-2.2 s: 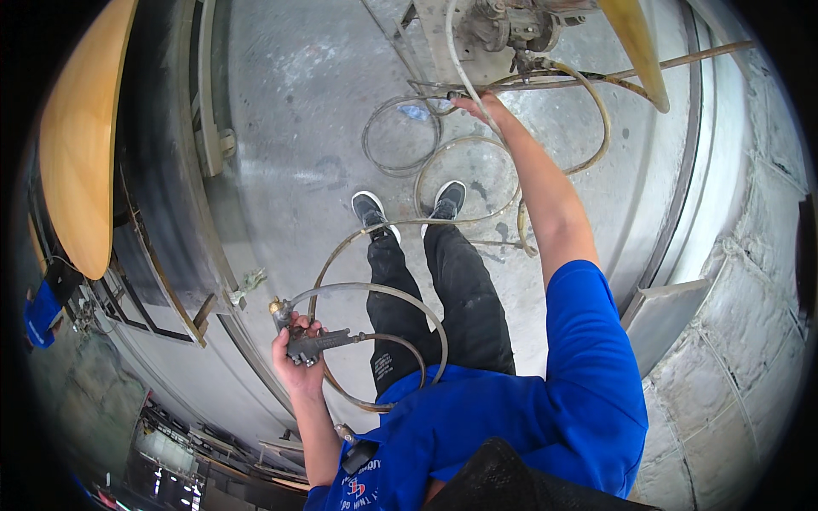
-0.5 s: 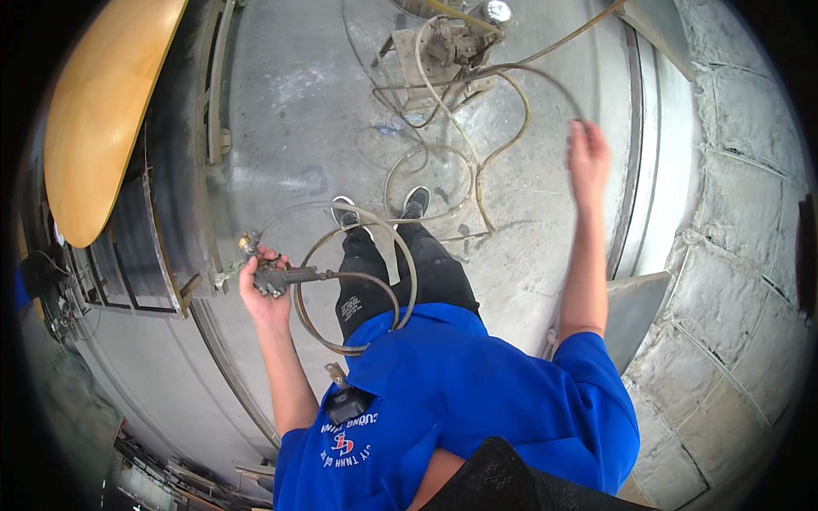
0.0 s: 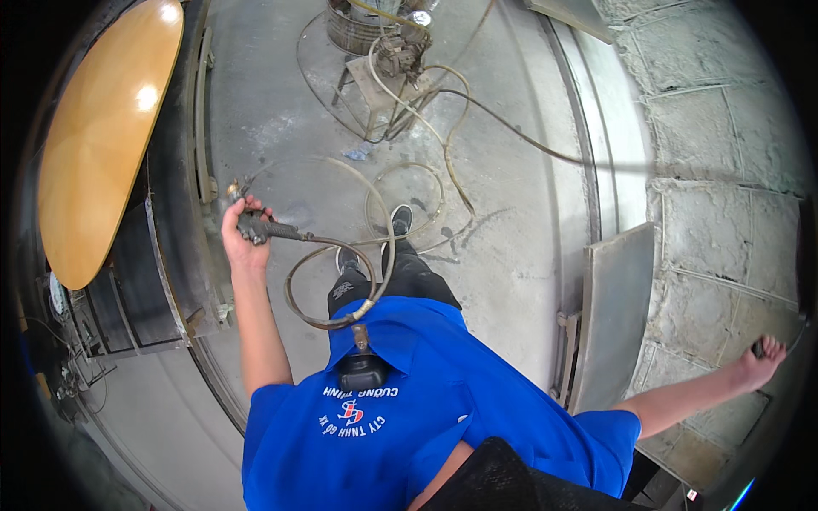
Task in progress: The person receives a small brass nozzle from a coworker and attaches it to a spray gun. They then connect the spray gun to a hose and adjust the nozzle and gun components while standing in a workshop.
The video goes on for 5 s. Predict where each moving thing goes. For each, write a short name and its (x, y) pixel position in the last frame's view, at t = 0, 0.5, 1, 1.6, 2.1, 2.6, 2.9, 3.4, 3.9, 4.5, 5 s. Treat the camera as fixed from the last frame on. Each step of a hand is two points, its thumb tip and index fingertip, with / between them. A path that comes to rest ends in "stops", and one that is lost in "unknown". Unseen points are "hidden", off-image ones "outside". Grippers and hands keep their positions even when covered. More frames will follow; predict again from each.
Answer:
grey spray gun with brass nozzle: (256, 226) (277, 250) (349, 316) (278, 332) (255, 311) (287, 298) (327, 292) (331, 286) (358, 290) (368, 301) (352, 294)
dark air hose: (562, 157) (581, 268) (516, 385) (570, 331) (574, 199) (567, 140) (665, 159) outside outside outside outside
left hand: (239, 202)/(250, 199) (267, 226)/(276, 223) (348, 296)/(348, 292) (259, 317)/(265, 315) (233, 298)/(238, 290) (274, 283)/(272, 274) (310, 276)/(304, 271) (311, 273)/(306, 270) (338, 278)/(328, 279) (344, 295)/(337, 291) (339, 284)/(327, 281)
right hand: (781, 352)/(780, 347) (688, 508)/(695, 505) outside (660, 421)/(668, 410) (711, 288)/(717, 251) (723, 108)/(727, 104) unknown

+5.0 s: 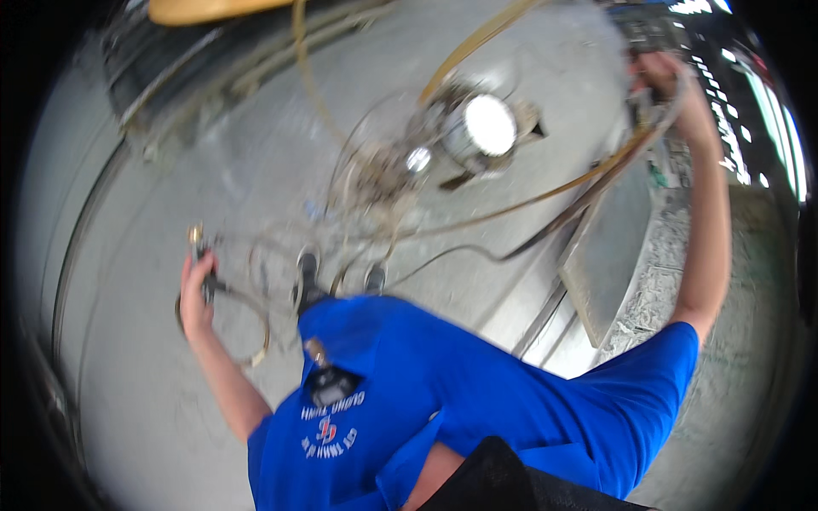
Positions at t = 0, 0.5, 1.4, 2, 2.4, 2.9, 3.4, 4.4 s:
grey spray gun with brass nozzle: (206, 275) hidden outside hidden outside outside (113, 148) (166, 388)
dark air hose: (569, 213) (515, 136) (525, 138) (563, 141) (581, 161) (530, 158) (569, 275) (354, 273)
right hand: (641, 60)/(635, 66) (618, 55)/(598, 39) (642, 52)/(641, 60) (654, 101)/(639, 78) (653, 91)/(644, 93) (647, 115)/(646, 99) (683, 295)/(687, 298) (328, 271)/(339, 274)

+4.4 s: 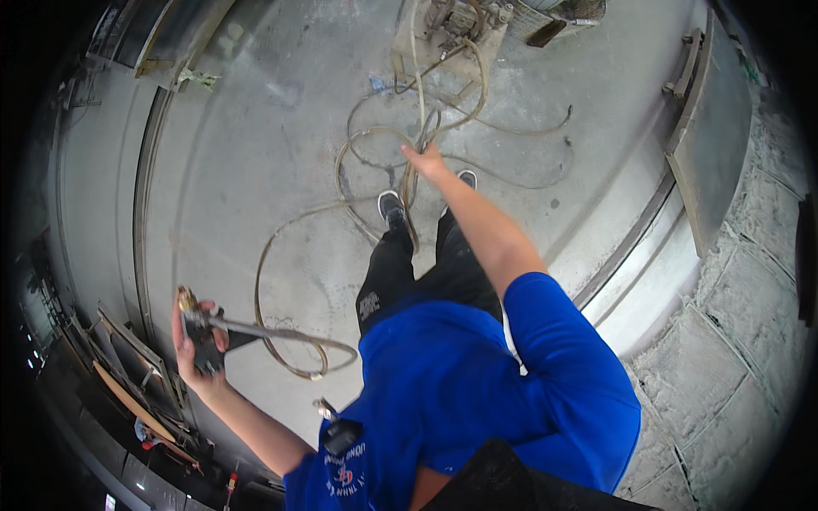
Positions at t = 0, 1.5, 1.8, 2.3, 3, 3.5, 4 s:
grey spray gun with brass nozzle: (208, 337) (256, 327) (287, 303) outside (408, 11) hidden hidden
dark air hose: (441, 147) (618, 382) (647, 412) (716, 299) (743, 383) outside outside
left hand: (183, 341)/(179, 290) (234, 314)/(240, 275) (253, 277)/(270, 237) outside outside (617, 345)/(628, 324) (490, 385)/(494, 378)
right hand: (407, 149)/(423, 151) outside outside (706, 385)/(705, 378) (708, 439)/(710, 427) outside outside

